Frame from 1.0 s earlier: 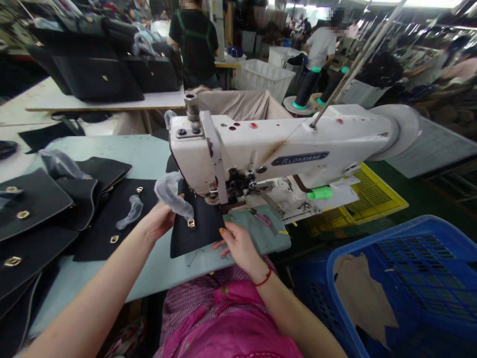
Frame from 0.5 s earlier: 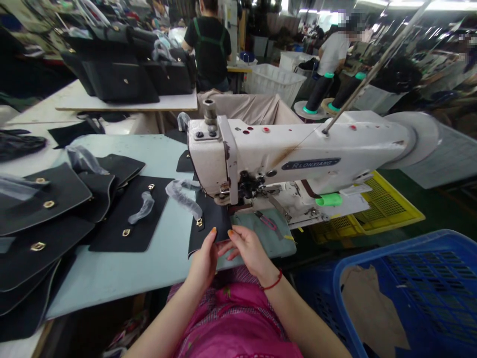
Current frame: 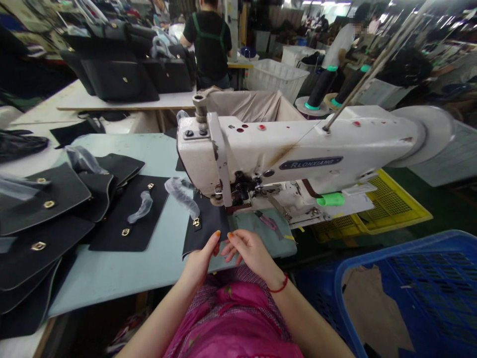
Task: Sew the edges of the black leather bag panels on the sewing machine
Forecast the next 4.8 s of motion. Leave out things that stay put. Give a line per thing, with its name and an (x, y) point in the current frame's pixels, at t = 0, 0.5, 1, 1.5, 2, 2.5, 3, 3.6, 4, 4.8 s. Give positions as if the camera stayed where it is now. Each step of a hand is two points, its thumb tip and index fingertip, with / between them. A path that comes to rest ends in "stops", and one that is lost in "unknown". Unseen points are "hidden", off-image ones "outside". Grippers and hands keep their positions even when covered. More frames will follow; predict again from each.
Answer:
black leather bag panel with plastic-wrapped handle: (206, 219) (205, 219) (201, 210) (197, 202) (192, 196) (189, 207) (185, 219) (189, 220) (189, 226) (185, 230)
left hand: (218, 232)/(218, 250) (219, 232)/(220, 237) unknown
right hand: (228, 233)/(226, 245) (228, 230)/(223, 245) (232, 231)/(224, 247) (233, 237)/(226, 252) (231, 238)/(226, 253) (231, 240)/(227, 254) (232, 230)/(228, 240) (214, 211)/(217, 227) (218, 212)/(221, 228) (226, 222)/(232, 235)

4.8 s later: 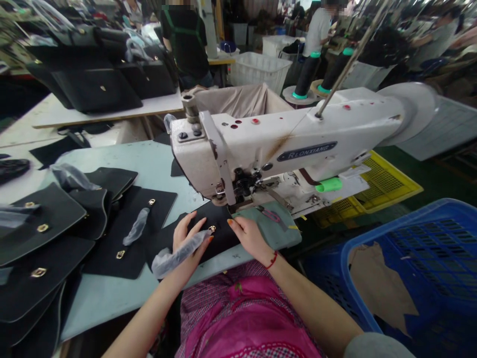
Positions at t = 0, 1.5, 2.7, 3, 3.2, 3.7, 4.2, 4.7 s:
black leather bag panel with plastic-wrapped handle: (190, 235) (177, 229) (177, 218) (181, 213) (164, 222) (170, 220) (166, 222) (167, 223)
left hand: (208, 235)/(205, 219) (200, 225)/(205, 214) (195, 200)/(190, 201) (195, 199)/(186, 205) (207, 219)/(200, 231) (217, 206)/(218, 219) (218, 206)/(217, 218) (217, 203)/(217, 212)
right hand: (230, 220)/(238, 233) (232, 228)/(232, 240) (222, 207)/(221, 221) (221, 203)/(218, 217) (221, 203)/(218, 218) (222, 206)/(217, 218) (233, 233)/(233, 246) (231, 237)/(231, 249)

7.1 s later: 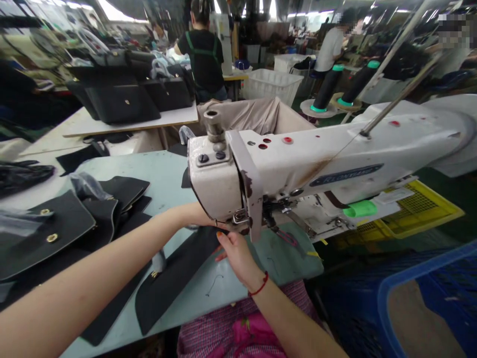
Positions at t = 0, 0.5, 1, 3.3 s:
black leather bag panel with plastic-wrapped handle: (177, 271) (201, 301) (212, 310) (239, 312)
right hand: (216, 232)/(214, 243) (223, 235)/(225, 247) (225, 236)/(228, 248) (240, 261)/(253, 272)

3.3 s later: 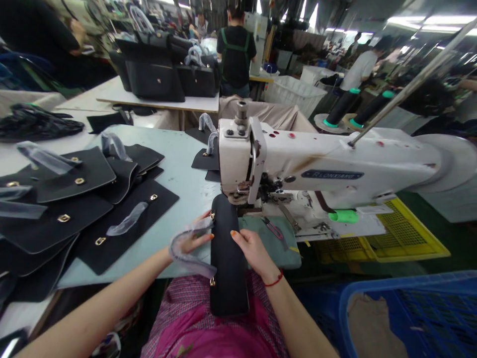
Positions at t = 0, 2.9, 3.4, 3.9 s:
black leather bag panel with plastic-wrapped handle: (227, 254) (201, 180) stops
black leather bag panel with plastic-wrapped handle: (125, 225) (125, 225) (111, 259) (137, 256)
right hand: (231, 232)/(240, 245) (190, 227)/(199, 216) (192, 285)/(191, 262) (246, 281)/(241, 276)

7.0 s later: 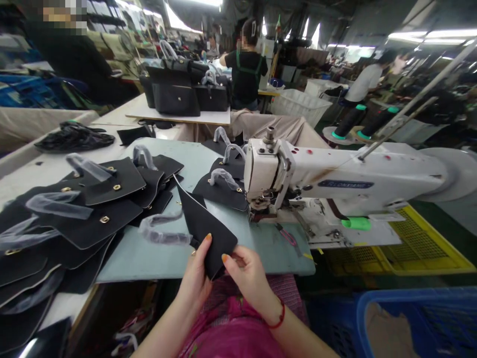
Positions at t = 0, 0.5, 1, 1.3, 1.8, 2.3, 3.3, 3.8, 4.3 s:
black leather bag panel with plastic-wrapped handle: (205, 227) (231, 197) (233, 199) (235, 198) (234, 197) (233, 196) (231, 192) (221, 199) (218, 223)
left hand: (214, 239)/(216, 234) (236, 213)/(229, 210) (240, 202)/(236, 199) (242, 202)/(237, 200) (241, 212)/(237, 211) (240, 210)/(238, 209) (238, 208)/(236, 210) (239, 219)/(237, 219) (249, 229)/(250, 226)
right hand: (224, 253)/(220, 260) (250, 224)/(245, 240) (252, 213)/(245, 225) (251, 214)/(244, 225) (249, 216)/(245, 229) (250, 214)/(244, 228) (246, 211)/(239, 223) (250, 213)/(247, 230) (255, 213)/(259, 232)

